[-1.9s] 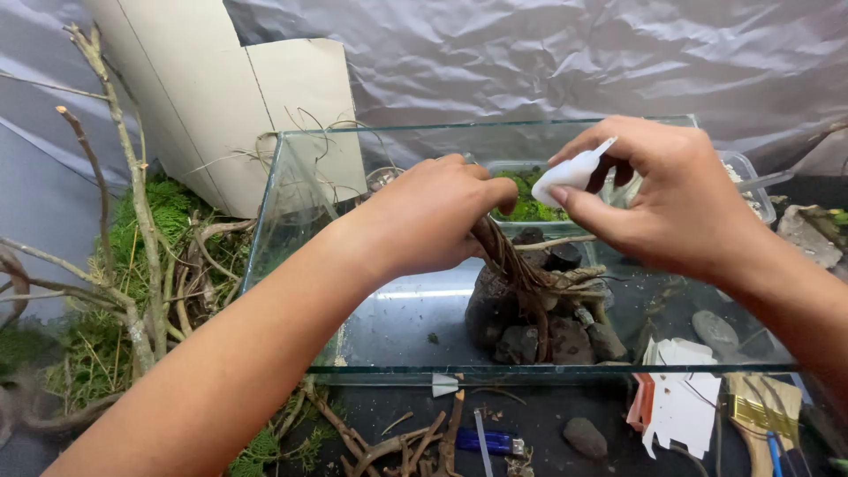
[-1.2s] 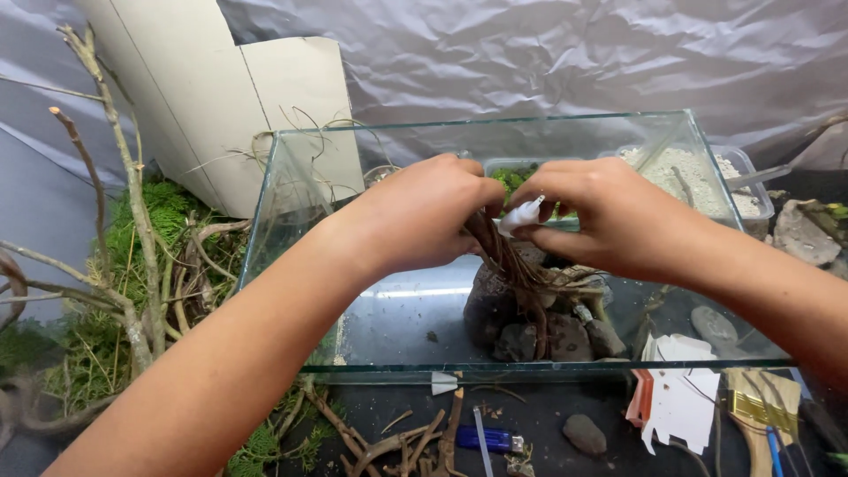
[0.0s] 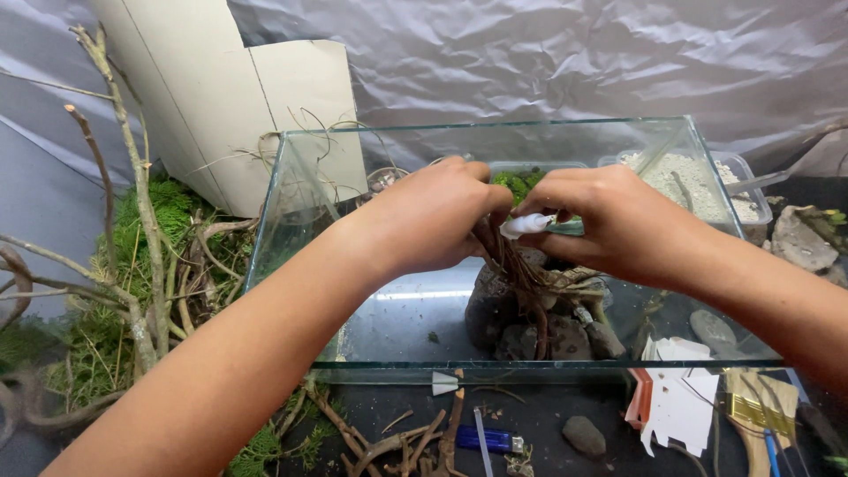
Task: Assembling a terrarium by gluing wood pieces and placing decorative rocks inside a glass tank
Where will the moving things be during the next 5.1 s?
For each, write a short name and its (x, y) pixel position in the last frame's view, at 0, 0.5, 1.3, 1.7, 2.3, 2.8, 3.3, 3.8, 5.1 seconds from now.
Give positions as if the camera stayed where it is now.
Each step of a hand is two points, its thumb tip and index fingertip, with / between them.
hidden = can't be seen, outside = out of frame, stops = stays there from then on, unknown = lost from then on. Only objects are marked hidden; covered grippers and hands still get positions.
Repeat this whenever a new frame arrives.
small white glue bottle: (527, 225) (527, 228) (526, 224) (529, 230) (529, 226) (530, 225) (559, 183) (530, 220) (527, 223)
left hand: (479, 244)/(491, 226) (482, 242)/(492, 226) (478, 243)/(488, 225) (477, 240)/(489, 229) (476, 240)/(488, 227) (477, 243)/(487, 227) (479, 245)/(499, 220) (469, 240)/(487, 198) (477, 238)/(503, 198)
right hand: (529, 243)/(525, 223) (528, 243)/(524, 222) (528, 240)/(526, 220) (536, 246)/(524, 226) (529, 244)/(526, 225) (532, 242)/(527, 224) (547, 197)/(558, 181) (536, 236)/(526, 218) (529, 240)/(523, 216)

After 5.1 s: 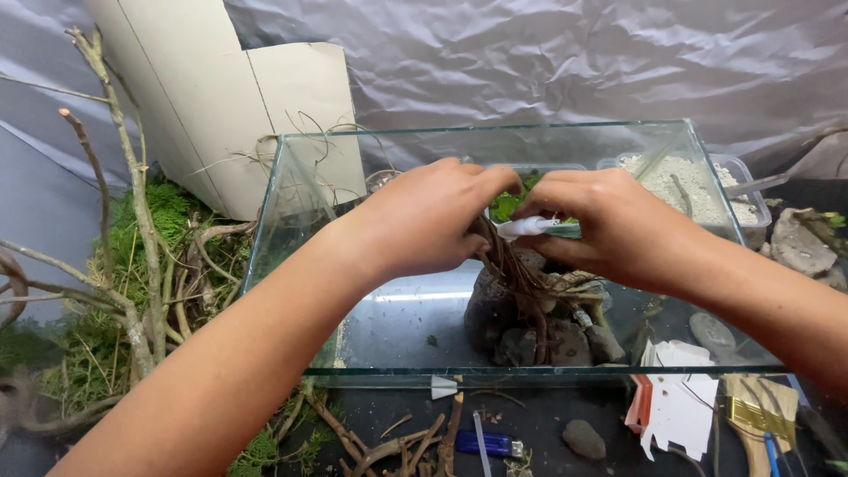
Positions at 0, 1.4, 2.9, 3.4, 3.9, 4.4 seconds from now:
small white glue bottle: (526, 228) (527, 229) (531, 228) (529, 226) (565, 183) (556, 203)
left hand: (476, 243)/(502, 203) (465, 223)/(475, 241) (466, 223)/(479, 238) (468, 222)/(496, 218) (465, 247)/(501, 233) (476, 248)/(494, 257)
right hand: (528, 244)/(522, 220) (534, 248)/(523, 226) (535, 244)/(529, 223) (539, 242)/(529, 221) (553, 195)/(566, 185) (545, 218)/(559, 205)

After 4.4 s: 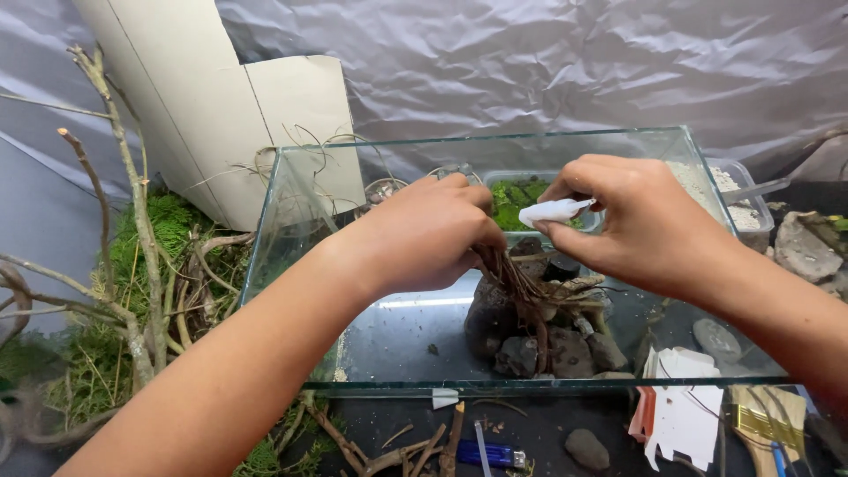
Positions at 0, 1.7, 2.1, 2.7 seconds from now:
small white glue bottle: (554, 211) hidden outside outside
left hand: (475, 257)/(493, 265) (478, 268)/(483, 250) (476, 265)/(478, 249) (491, 239)/(490, 215)

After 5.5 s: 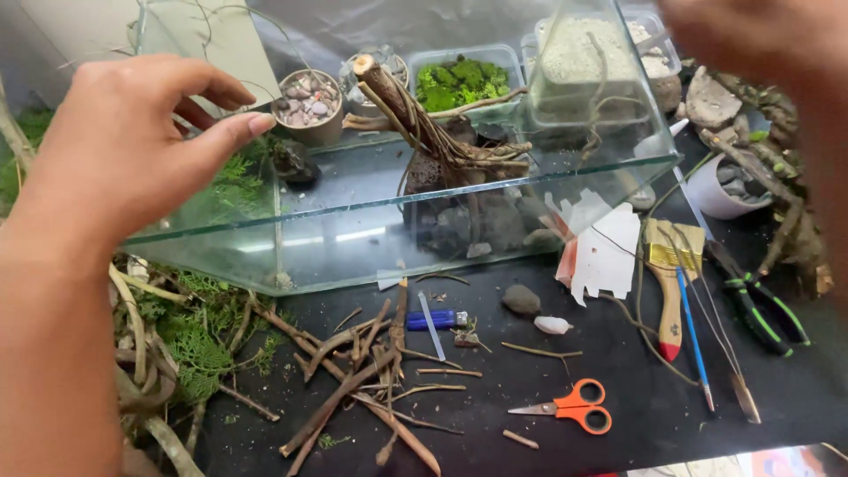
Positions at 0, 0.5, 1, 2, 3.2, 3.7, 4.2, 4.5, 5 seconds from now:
left hand: (261, 128)/(246, 117) (280, 161)/(257, 136) (284, 165)/(256, 136) (286, 167)/(263, 134) (287, 171)/(262, 136) (276, 158)/(259, 145) (229, 91)/(201, 109) (183, 209)/(185, 188) (325, 376)/(317, 359)

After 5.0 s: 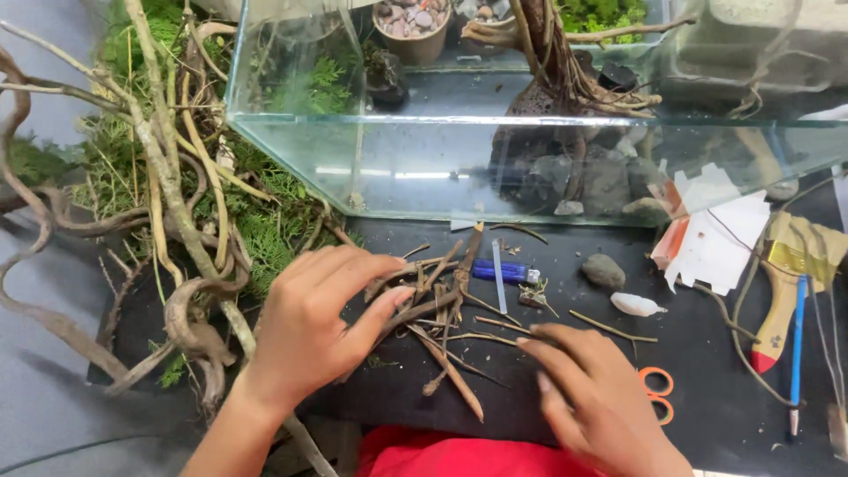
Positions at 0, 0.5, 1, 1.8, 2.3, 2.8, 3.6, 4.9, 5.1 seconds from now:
short thin straight twig: (502, 325) (500, 328) (498, 334) (533, 312) stops
left hand: (405, 290)/(399, 271) (416, 305)/(411, 285) (490, 343)/(502, 312) (456, 270)/(456, 244) (476, 327)/(468, 321) (451, 266)/(452, 246) (515, 303)/(525, 298) (542, 307)/(543, 284) (535, 306)/(547, 286)
right hand: (543, 377)/(523, 341) (480, 344)/(475, 307) (508, 351)/(506, 358) (612, 383)/(626, 382) (636, 330)/(667, 287) (636, 316)/(639, 296) (669, 345)/(708, 320) (565, 311)/(560, 300) (566, 303)/(561, 304)

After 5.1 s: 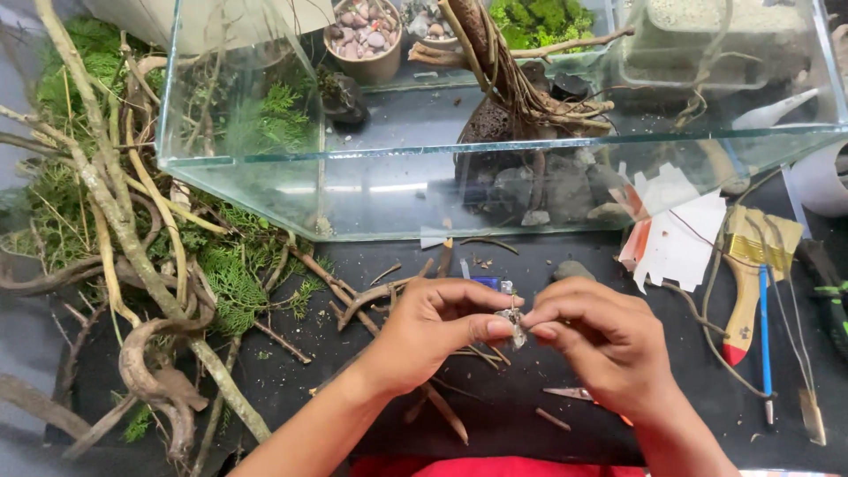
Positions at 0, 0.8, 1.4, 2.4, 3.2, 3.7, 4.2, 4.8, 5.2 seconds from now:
small crumpled gray wad: (514, 325) (491, 316) (453, 285) (495, 324) (496, 346) (499, 337) (510, 341) (503, 370) (501, 354)
left hand: (507, 327)/(517, 304) (489, 320)/(492, 299) (444, 280)/(456, 260) (495, 331)/(496, 305) (494, 349)/(503, 321) (493, 346)/(501, 322) (488, 353)/(504, 322) (487, 384)/(501, 351) (495, 357)/(505, 336)
right hand: (537, 322)/(532, 323) (508, 313)/(508, 311) (513, 339)/(508, 331) (516, 319)/(506, 313) (505, 337)/(496, 339) (516, 330)/(505, 329) (522, 326)/(511, 324) (505, 341)/(496, 354) (510, 353)/(496, 341)

